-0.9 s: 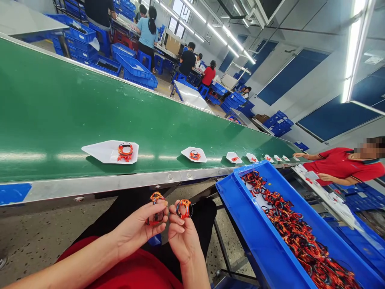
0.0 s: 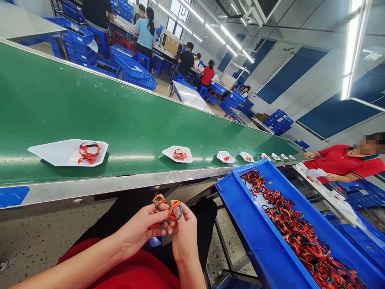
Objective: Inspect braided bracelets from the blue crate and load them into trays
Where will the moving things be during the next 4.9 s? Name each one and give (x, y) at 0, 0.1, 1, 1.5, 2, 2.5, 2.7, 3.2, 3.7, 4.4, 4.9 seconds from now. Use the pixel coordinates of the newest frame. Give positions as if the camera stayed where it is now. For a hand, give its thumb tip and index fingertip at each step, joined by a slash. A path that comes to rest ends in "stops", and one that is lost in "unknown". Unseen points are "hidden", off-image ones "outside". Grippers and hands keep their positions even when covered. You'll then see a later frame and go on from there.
orange and black braided bracelet: (175, 210) (170, 209) (211, 157) stops
orange and black braided bracelet: (156, 221) (156, 221) (152, 209) (161, 208) (174, 204) (173, 204) (173, 203) (170, 205) (175, 205) (218, 154) (218, 154)
small yellow-orange braided bracelet: (159, 199) (158, 199) (154, 193) (153, 193) (153, 194) (155, 198) (157, 199) (158, 200) (159, 202) (157, 202) (163, 204)
left hand: (172, 212)/(174, 213) (171, 210)/(173, 211) (160, 197)/(166, 199) (159, 196)/(166, 195) (163, 202)/(168, 197) (166, 207)/(167, 201) (166, 208)/(169, 202) (168, 209)/(171, 204) (169, 212)/(171, 207) (166, 209)/(167, 206) (172, 214)/(172, 210)
right hand: (175, 203)/(171, 203) (177, 203)/(175, 198) (201, 169)/(203, 159) (162, 213)/(159, 220) (183, 206)/(180, 209) (184, 208)/(180, 210) (185, 210)/(180, 209) (181, 213)/(172, 208) (184, 208)/(179, 204) (201, 165)/(207, 157) (260, 177)/(258, 168)

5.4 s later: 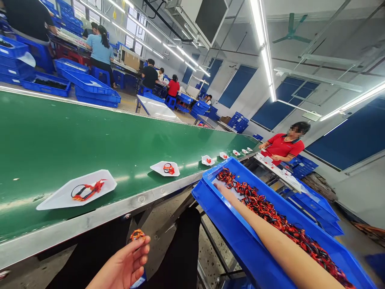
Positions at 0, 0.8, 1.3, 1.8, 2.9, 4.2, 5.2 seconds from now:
small yellow-orange braided bracelet: (137, 235) (128, 217) (131, 225) (135, 218) hidden (139, 223) (138, 225)
orange and black braided bracelet: hidden (128, 237) (157, 219) (156, 225) (144, 234) (161, 174) (161, 174)
orange and blue braided bracelet: hidden (130, 245) (132, 249) hidden hidden (169, 225) (157, 233)
red-orange and black braided bracelet: hidden (134, 249) (126, 261) hidden hidden (138, 250) (136, 254)
left hand: (149, 241)/(150, 238) (132, 218)/(140, 222) (142, 224)/(146, 227) (150, 225)/(152, 225) unknown
right hand: (211, 189)/(212, 188) (118, 250)/(123, 227) (163, 220)/(154, 232) (161, 225)/(156, 231) (147, 241)/(136, 246) (166, 221)/(164, 223) (158, 226)/(154, 228)

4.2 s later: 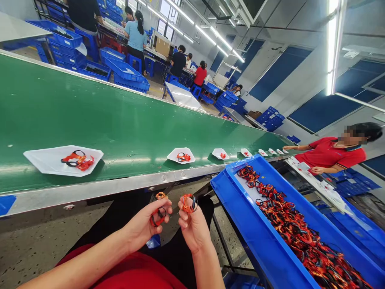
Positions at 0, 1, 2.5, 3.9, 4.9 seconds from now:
orange and blue braided bracelet: (188, 203) (176, 207) (147, 151) stops
red-orange and black braided bracelet: (158, 217) (156, 219) (156, 209) (177, 207) (215, 148)
left hand: (167, 198)/(171, 203) (170, 203)/(169, 209) (161, 194)/(168, 196) (170, 208)/(168, 203) (167, 206)/(167, 204)
right hand: (185, 199)/(182, 201) (177, 202)/(172, 203) (162, 216)/(159, 218) (186, 207)/(182, 212) (200, 157)/(201, 154)

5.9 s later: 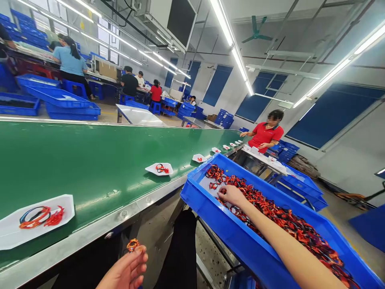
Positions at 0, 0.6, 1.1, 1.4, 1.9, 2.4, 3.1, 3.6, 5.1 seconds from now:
small yellow-orange braided bracelet: (137, 234) (139, 221) hidden hidden hidden hidden hidden hidden hidden
bunch of braided bracelets: (223, 195) (200, 187) (105, 226) (111, 222) (114, 222) (115, 228) (112, 234) (113, 235) (109, 243)
orange and black braided bracelet: hidden hidden hidden hidden hidden hidden (146, 207) (148, 207) (156, 210)
right hand: (219, 191)/(220, 192) (200, 175)/(193, 177) (95, 234)/(97, 214) (111, 219)/(107, 208) (112, 222)/(117, 205) (119, 221)/(118, 208) (157, 201)/(150, 201) (157, 204)/(152, 205) (151, 210)/(150, 209)

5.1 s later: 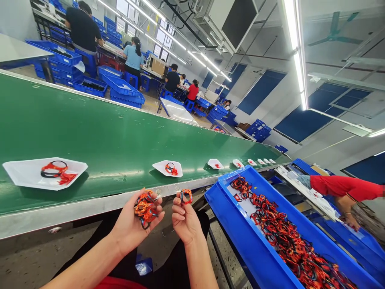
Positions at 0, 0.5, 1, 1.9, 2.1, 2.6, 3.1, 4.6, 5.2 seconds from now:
bunch of braided bracelets: (146, 208) (146, 208) (147, 210) (149, 211) (149, 210) (149, 210) (152, 214) (154, 220) (155, 222)
orange and black braided bracelet: (186, 197) (185, 197) (180, 194) (185, 172) (184, 174) (189, 166) (180, 166) stops
left hand: (149, 192)/(154, 195) (151, 192)/(156, 196) (152, 193)/(156, 198) (152, 192)/(159, 198) (152, 192)/(159, 199) (152, 192)/(158, 199) (155, 196)/(162, 201) (164, 203)/(168, 200) (167, 206)/(168, 204)
right hand: (181, 195)/(178, 194) (177, 198)/(177, 195) (180, 191)/(179, 192) (189, 176)/(191, 170) (187, 176)/(189, 169) (188, 167)/(186, 160) (160, 209)/(158, 213) (174, 218)/(168, 213) (175, 222)/(169, 218)

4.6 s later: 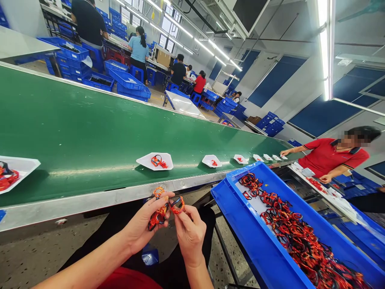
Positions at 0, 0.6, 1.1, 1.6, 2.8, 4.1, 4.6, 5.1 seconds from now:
small yellow-orange braided bracelet: (159, 191) (160, 194) (162, 199) (163, 202) (163, 205) (194, 238) (187, 217) (143, 198)
bunch of braided bracelets: (158, 215) (159, 218) (160, 224) (159, 228) (160, 227) (184, 247) (180, 242) (147, 221)
orange and black braided bracelet: (177, 204) (177, 206) (178, 213) (179, 217) (177, 219) hidden hidden hidden
left hand: (168, 198)/(173, 195) (171, 202)/(173, 199) (174, 208)/(175, 206) (174, 210)/(172, 214) (174, 214)/(173, 219) (192, 238)/(197, 239) (190, 228)/(191, 230) (158, 230)/(158, 210)
right hand: (178, 214)/(172, 209) (180, 219)/(173, 214) (183, 224)/(175, 219) (182, 227)/(176, 224) (181, 230)/(174, 227) unknown

